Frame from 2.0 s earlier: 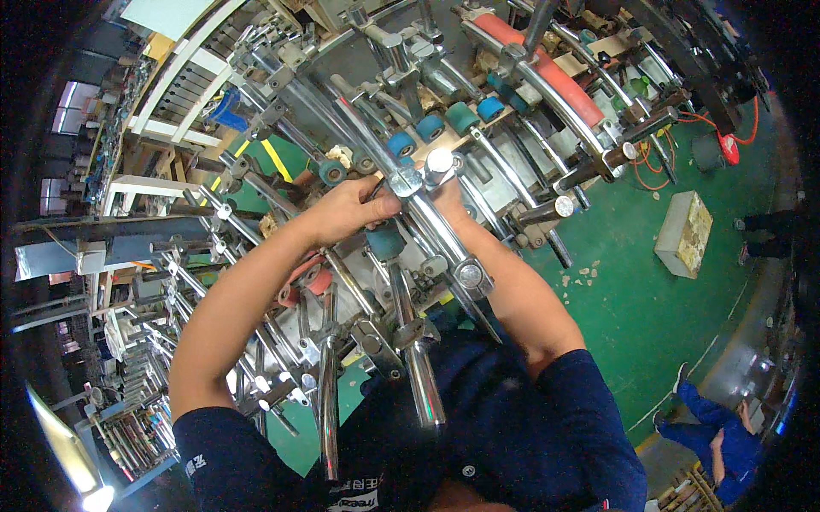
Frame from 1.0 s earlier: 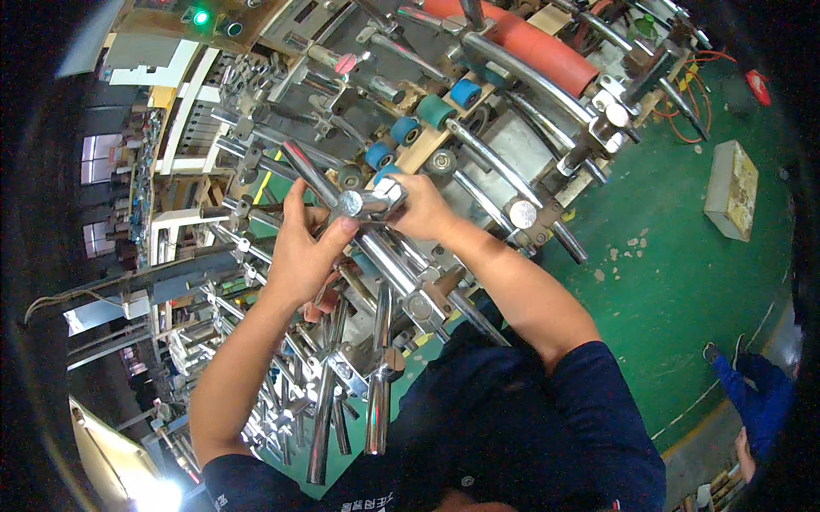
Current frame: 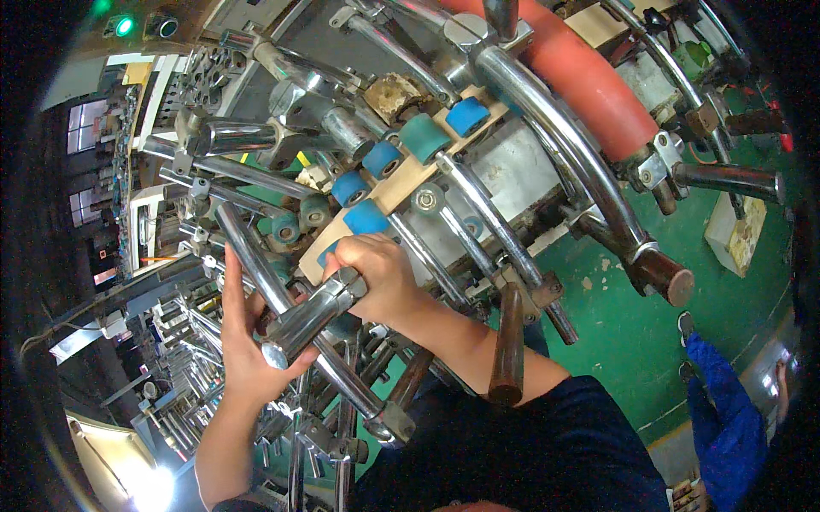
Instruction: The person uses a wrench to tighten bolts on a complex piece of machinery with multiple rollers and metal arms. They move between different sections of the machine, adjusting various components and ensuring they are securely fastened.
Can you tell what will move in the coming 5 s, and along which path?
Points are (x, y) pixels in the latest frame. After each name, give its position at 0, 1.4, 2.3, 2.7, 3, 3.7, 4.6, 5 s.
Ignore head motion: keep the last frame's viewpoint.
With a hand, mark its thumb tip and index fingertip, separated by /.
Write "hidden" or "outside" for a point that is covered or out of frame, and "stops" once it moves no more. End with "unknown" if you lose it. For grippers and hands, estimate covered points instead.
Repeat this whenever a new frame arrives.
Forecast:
chrome clamp arm with blue roller: (336, 292) (322, 256) (282, 272) (289, 246) (287, 247) (283, 251) (334, 224) (357, 204)
left hand: (318, 344)/(226, 250) (308, 329)/(221, 228) (248, 323)/(189, 238) (238, 353)/(182, 271) (234, 354)/(180, 277) (221, 316)/(182, 238) (255, 262)/(234, 210) (264, 269)/(240, 213)
right hand: (326, 262)/(351, 271) (326, 258)/(335, 242) (311, 255)/(310, 257) (304, 255)/(305, 260) (302, 255)/(302, 259) (297, 250)/(298, 257) (333, 232)/(342, 219) (344, 230)/(352, 208)

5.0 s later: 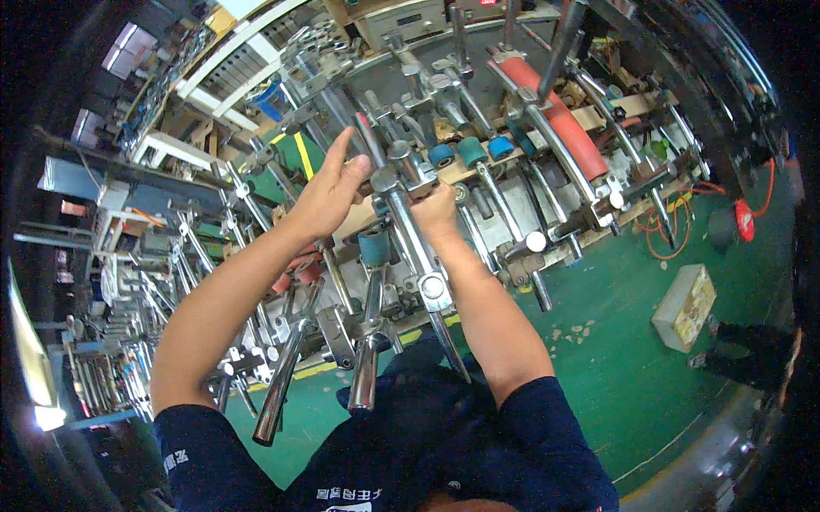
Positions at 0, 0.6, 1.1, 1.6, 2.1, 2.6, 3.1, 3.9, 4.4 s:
black L-shaped hex key: hidden (385, 188) (386, 187) (372, 199) (359, 211) (344, 204) (333, 204) (378, 180) (380, 180)
chrome clamp arm with blue roller: (415, 177) (448, 181) (443, 177) (464, 176) (458, 170) (450, 170) (452, 176) (441, 181) (444, 179)
left hand: (367, 165)/(349, 135) (374, 184)/(383, 184) (380, 174)/(389, 191) (381, 167)/(396, 181) (400, 178)/(402, 186) (394, 174)/(397, 184) (392, 186)/(388, 191) (381, 193)/(370, 202) (377, 189)/(372, 188)
right hand: (398, 191)/(408, 180) (410, 192)/(419, 181) (414, 195)/(420, 186) (418, 186)/(426, 175) (404, 187)/(406, 175) (402, 180)/(397, 170) (409, 187)/(415, 174) (408, 192)/(418, 179) (411, 191)/(421, 179)

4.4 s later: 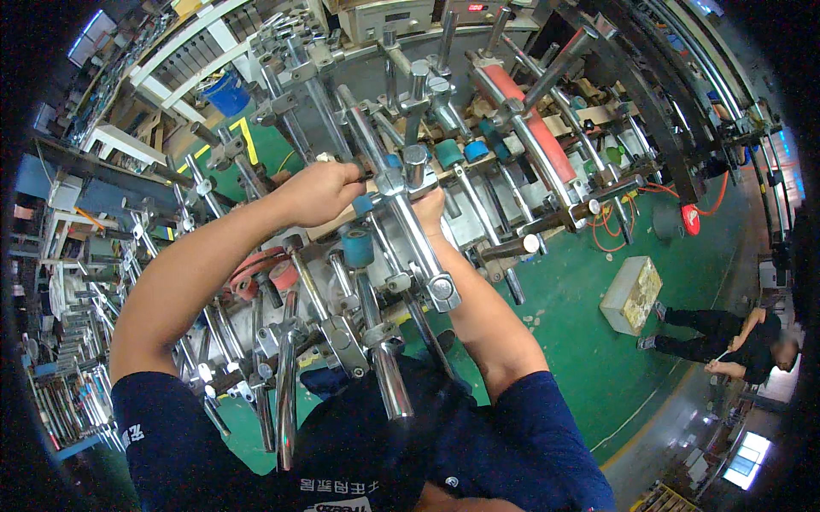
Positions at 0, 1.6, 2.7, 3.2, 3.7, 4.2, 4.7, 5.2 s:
black L-shaped hex key: (364, 177) (522, 438) (626, 191) (615, 177) (602, 187) (575, 201) (560, 169) (450, 189)
chrome clamp arm with blue roller: (418, 177) (513, 272) (388, 196) (386, 202) (382, 200) (397, 213) (394, 177) (407, 162)
left hand: (362, 186)/(353, 185) (484, 440)/(483, 431) (412, 185)/(387, 197) (404, 185)/(400, 208) (408, 188)/(375, 194) (406, 192)/(381, 194) (414, 187)/(393, 196) (417, 181)/(403, 183)
right hand: (389, 188)/(399, 177) (507, 464)/(471, 445) (610, 209)/(616, 211) (604, 200)/(611, 196) (587, 205)/(596, 201) (564, 215)/(572, 208) (569, 186)/(567, 173) (476, 194)/(473, 188)

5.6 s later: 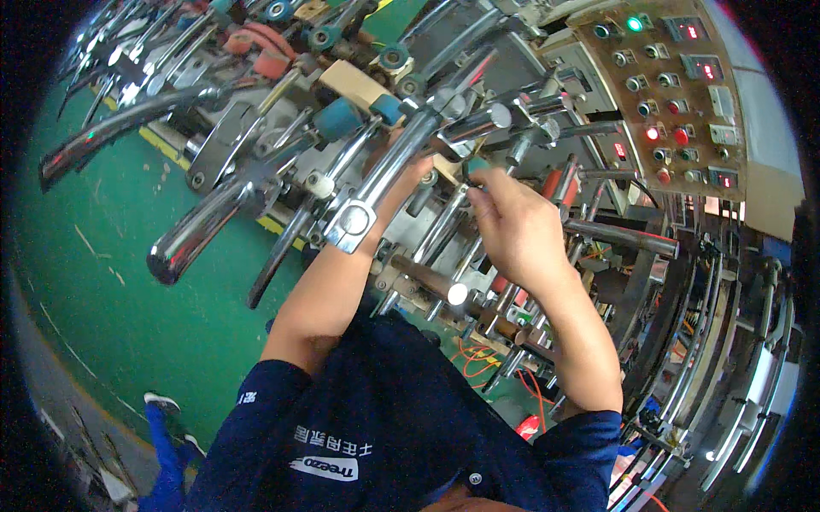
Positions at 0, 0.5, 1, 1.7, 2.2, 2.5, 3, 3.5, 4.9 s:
black L-shaped hex key: (469, 175) (491, 120) (457, 135) (465, 126) (471, 121) (474, 117) (446, 74) (406, 92) (429, 66)
chrome clamp arm with blue roller: (454, 141) (410, 146) (403, 168) (396, 171) (428, 165) (452, 161) (473, 168) stops
left hand: (431, 159)/(413, 142) (424, 156)/(406, 138) (414, 166)/(393, 136) (408, 160)/(391, 136) (418, 167)/(408, 140) (426, 169)/(409, 146) (428, 166)/(413, 134) stops
right hand: (478, 194)/(480, 181) (502, 126)/(501, 135) (474, 139)/(471, 145) (484, 145)/(482, 143) (488, 134)/(487, 139) (490, 130)/(499, 140) (455, 48)/(474, 44) (424, 79)/(434, 74) (433, 75)/(480, 63)

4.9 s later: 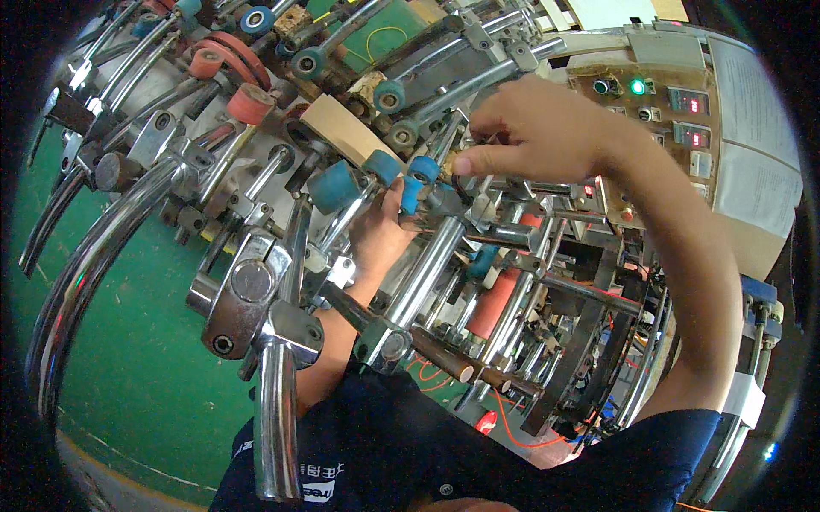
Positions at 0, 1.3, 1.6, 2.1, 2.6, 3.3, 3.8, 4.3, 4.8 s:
black L-shaped hex key: (459, 151) (497, 177) (475, 156) hidden hidden (506, 223) (478, 210) (482, 213) (476, 220)
chrome clamp arm with blue roller: (466, 227) (443, 197) (433, 177) (426, 196) (419, 197) (405, 198) (401, 224) (373, 244) (385, 251)
left hand: (418, 218)/(402, 182) (404, 188)/(399, 187) (401, 181)/(396, 174) (419, 201)/(402, 173) (415, 211)/(397, 194) (425, 204)/(417, 177) (423, 230)/(403, 198) (398, 213)/(392, 215) (411, 219)/(401, 221)
right hand: (468, 172)/(508, 153) (499, 166)/(551, 166) (498, 167)/(540, 170) (517, 205)/(522, 207) (505, 162)/(509, 152) (519, 240)/(512, 237) (495, 234)/(487, 222) (498, 256)/(500, 224) (494, 262)/(497, 228)

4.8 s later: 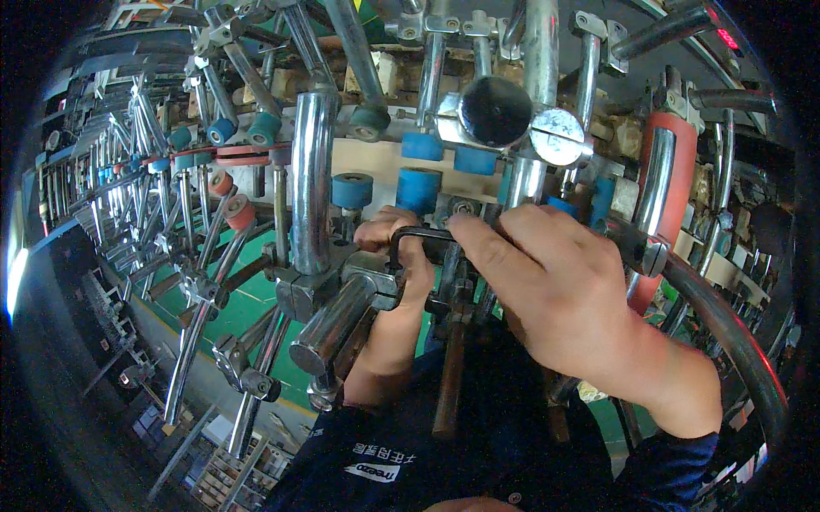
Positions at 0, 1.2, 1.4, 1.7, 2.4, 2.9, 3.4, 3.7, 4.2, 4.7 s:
black L-shaped hex key: (418, 232) (434, 204) (437, 203) (435, 214) (452, 232) (573, 237) (561, 315) (580, 240) (593, 177) (518, 142)
chrome clamp arm with blue roller: (377, 282) (356, 300) (359, 295) (359, 301) (380, 270) (345, 304) (356, 301) (362, 270) (358, 293) (358, 293)
left hand: (415, 221)/(401, 231) (430, 188)/(417, 199) (435, 189)/(416, 195) (435, 188)/(411, 195) (449, 187)/(432, 171) (456, 203)/(434, 181) (450, 196)/(423, 181) (449, 200)/(416, 177) (383, 392)/(374, 374) (306, 389)/(300, 376)
right hand: (511, 272)/(474, 222) (465, 215)/(503, 218) (467, 220)/(500, 219) (478, 235)/(507, 232) (514, 257)/(517, 236) (550, 223)/(528, 281) (436, 199)/(473, 268) (468, 138)/(489, 222) (503, 66)/(480, 162) (516, 96)/(495, 118)

